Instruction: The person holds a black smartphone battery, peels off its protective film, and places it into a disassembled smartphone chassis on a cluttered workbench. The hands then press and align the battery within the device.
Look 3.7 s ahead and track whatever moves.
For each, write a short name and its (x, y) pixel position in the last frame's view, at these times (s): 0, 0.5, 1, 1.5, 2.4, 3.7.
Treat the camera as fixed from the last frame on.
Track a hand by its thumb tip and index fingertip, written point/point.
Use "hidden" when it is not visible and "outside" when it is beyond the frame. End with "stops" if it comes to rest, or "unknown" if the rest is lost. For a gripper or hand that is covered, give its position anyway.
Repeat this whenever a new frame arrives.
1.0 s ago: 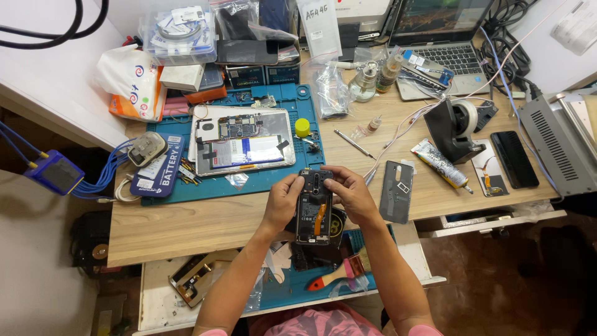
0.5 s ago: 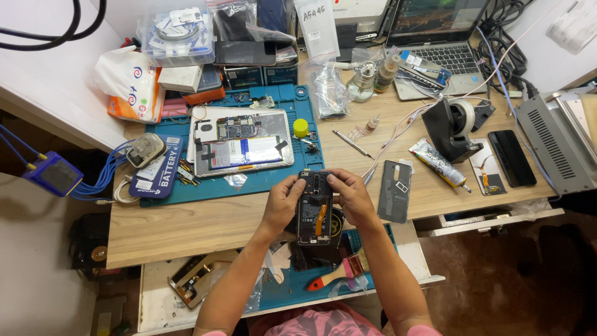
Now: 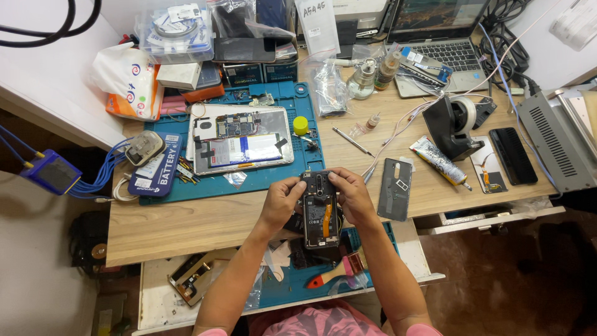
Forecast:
left hand: (304, 182)/(312, 187) (310, 184)/(316, 181) (308, 188)/(313, 187) (305, 184)/(311, 189) (301, 181)/(307, 185) (313, 191)/(315, 191)
right hand: (330, 174)/(322, 172) (324, 181)/(322, 162) (324, 180)/(323, 161) (324, 182)/(323, 163) (323, 185)/(322, 166) (323, 188)/(315, 185)

